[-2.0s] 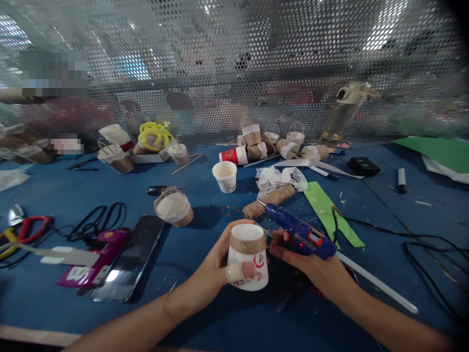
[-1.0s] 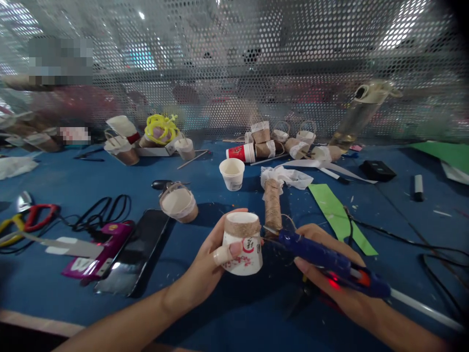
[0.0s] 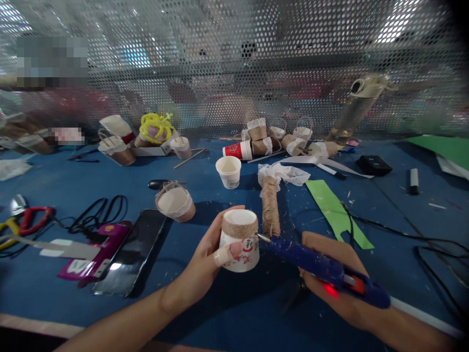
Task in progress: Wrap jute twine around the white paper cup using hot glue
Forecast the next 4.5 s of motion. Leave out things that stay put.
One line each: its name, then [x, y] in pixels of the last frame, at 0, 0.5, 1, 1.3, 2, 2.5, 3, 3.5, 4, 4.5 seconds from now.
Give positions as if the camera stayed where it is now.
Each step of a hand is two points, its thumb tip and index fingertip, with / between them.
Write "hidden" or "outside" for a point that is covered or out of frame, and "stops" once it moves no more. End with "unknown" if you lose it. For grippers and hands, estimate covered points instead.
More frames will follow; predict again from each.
twine-wrapped white paper cup: [240, 241] [240, 239] [241, 238] [240, 239] [242, 239] [242, 239] [255, 249] [253, 247] [253, 245] [256, 249]
blue hot glue gun: [326, 268] [325, 269] [323, 271] [323, 269] [326, 266] [336, 261] [315, 253] [320, 252] [324, 240] [312, 231]
left hand: [239, 243]/[240, 209] [239, 240]/[239, 206] [241, 240]/[239, 208] [239, 238]/[239, 206] [235, 234]/[245, 213] [235, 233]/[245, 213] [256, 250]/[255, 222] [256, 245]/[253, 221] [257, 244]/[251, 220] [259, 247]/[254, 222]
right hand: [301, 270]/[316, 279] [302, 267]/[325, 279] [302, 268]/[324, 279] [300, 268]/[326, 279] [301, 268]/[314, 280] [301, 254]/[316, 269] [278, 261]/[288, 248] [283, 259]/[291, 250] [286, 242]/[293, 244] [282, 238]/[290, 240]

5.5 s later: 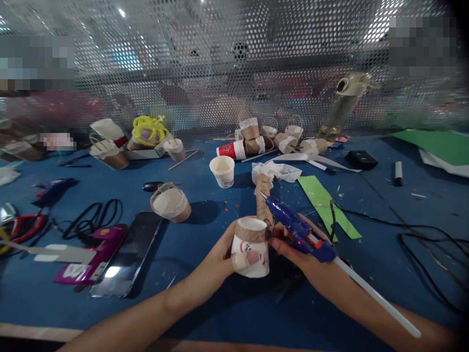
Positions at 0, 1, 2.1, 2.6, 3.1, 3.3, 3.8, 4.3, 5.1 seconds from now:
twine-wrapped white paper cup: [251, 247] [236, 234] [233, 233] [234, 234] [235, 233] [234, 232] [237, 235] [250, 240] [256, 248]
blue hot glue gun: [300, 231] [315, 255] [314, 255] [314, 256] [315, 258] [314, 257] [314, 244] [309, 246] [310, 236]
left hand: [257, 254]/[256, 221] [227, 223]/[239, 204] [227, 231]/[232, 204] [226, 231]/[231, 205] [224, 226]/[230, 202] [224, 225]/[231, 204] [228, 228]/[235, 206] [249, 241]/[243, 215] [254, 252]/[247, 228]
right hand: [272, 239]/[281, 235] [280, 261]/[283, 253] [291, 257]/[308, 267] [293, 258]/[308, 268] [292, 260]/[309, 269] [293, 259]/[305, 269] [290, 245]/[306, 256] [274, 252]/[279, 235] [278, 243]/[284, 242]

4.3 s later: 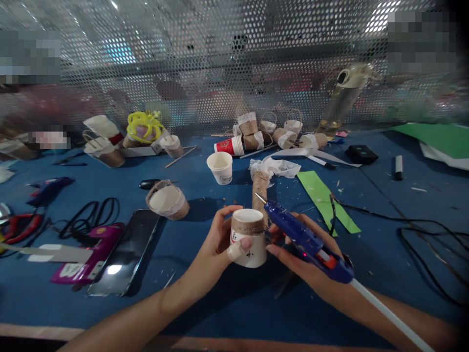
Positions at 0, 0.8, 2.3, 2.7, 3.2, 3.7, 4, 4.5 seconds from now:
twine-wrapped white paper cup: [248, 238] [254, 246] [252, 251] [247, 244] [233, 236] [231, 231] stops
blue hot glue gun: [308, 242] [309, 232] [300, 231] [304, 235] [316, 258] stops
left hand: [247, 238]/[241, 212] [252, 249]/[245, 225] [258, 257]/[253, 220] [249, 246]/[244, 209] [226, 236]/[232, 205] [228, 236]/[227, 203] [229, 236]/[226, 203] [223, 232]/[227, 201]
right hand: [272, 248]/[278, 232] [276, 240]/[282, 238] [272, 240]/[285, 227] [272, 242]/[281, 234] [285, 254]/[299, 265] [291, 260]/[311, 267] [290, 261]/[314, 269] [291, 257]/[311, 266]

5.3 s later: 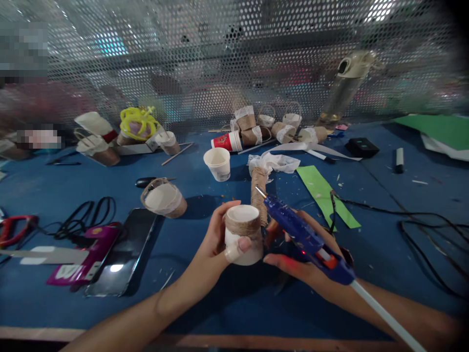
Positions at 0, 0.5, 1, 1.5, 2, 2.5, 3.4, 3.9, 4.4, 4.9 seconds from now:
twine-wrapped white paper cup: [243, 235] [249, 239] [251, 241] [251, 242] [251, 244] [252, 244] [235, 232] [235, 239] [232, 226] [231, 229]
blue hot glue gun: [308, 241] [315, 234] [310, 228] [311, 229] [308, 225] [305, 223] [311, 237] [304, 214] [310, 229] [318, 248]
left hand: [244, 238]/[238, 206] [252, 244]/[246, 211] [253, 244]/[247, 213] [251, 246]/[249, 213] [253, 246]/[250, 214] [260, 255]/[254, 212] [237, 236]/[236, 204] [228, 247]/[240, 210] [231, 229]/[235, 204] [226, 230]/[227, 200]
right hand: [270, 260]/[278, 232] [274, 240]/[284, 237] [273, 239]/[290, 235] [273, 239]/[283, 237] [271, 234]/[283, 234] [273, 237]/[286, 228] [273, 252]/[288, 246] [275, 223]/[286, 219] unknown

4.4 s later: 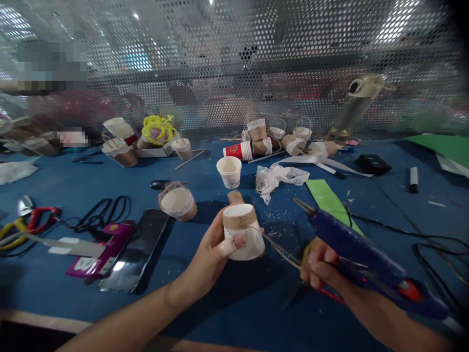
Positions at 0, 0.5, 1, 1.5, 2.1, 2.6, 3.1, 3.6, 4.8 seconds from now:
twine-wrapped white paper cup: [243, 233] [242, 235] [241, 237] [243, 236] [243, 237] [247, 240] [259, 248] [253, 253] [257, 259]
blue hot glue gun: [321, 243] [329, 262] [330, 275] [327, 278] [331, 273] [339, 248] [326, 254] [336, 248] [319, 238]
left hand: [242, 235]/[246, 211] [238, 236]/[239, 207] [240, 243]/[236, 208] [240, 241]/[239, 207] [234, 236]/[238, 210] [242, 241]/[241, 213] [264, 266]/[247, 223] [258, 260]/[247, 219] [255, 255]/[259, 224]

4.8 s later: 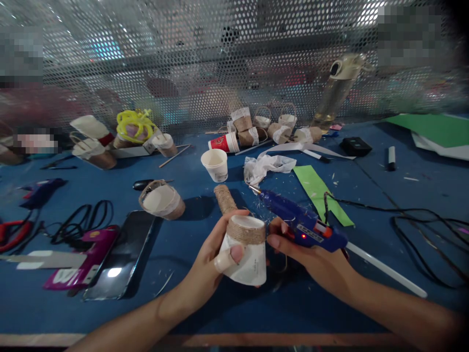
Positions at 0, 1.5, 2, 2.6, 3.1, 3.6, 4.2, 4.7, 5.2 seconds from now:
twine-wrapped white paper cup: [244, 249] [217, 219] [235, 230] [218, 237] [220, 291] [191, 295] [215, 254] [225, 235] [223, 234]
blue hot glue gun: [303, 222] [284, 216] [300, 230] [291, 223] [276, 216] [258, 201] [290, 186] [304, 203] [303, 218]
jute twine spool: [225, 199] [225, 199] [267, 198] [245, 203] [245, 203] [239, 211] [259, 193] stops
left hand: [241, 246]/[246, 216] [208, 213]/[210, 198] [227, 221]/[235, 200] [200, 229]/[226, 197] [202, 285]/[251, 233] [161, 284]/[231, 231] [192, 241]/[232, 208] [218, 219]/[234, 204] [217, 218]/[231, 205]
right hand: [269, 237]/[281, 236] [265, 226]/[267, 215] [273, 237]/[276, 219] [271, 234]/[269, 213] [265, 226]/[261, 215] [272, 214]/[256, 205] [281, 196]/[283, 188] [281, 210]/[283, 201] [280, 222]/[285, 221]

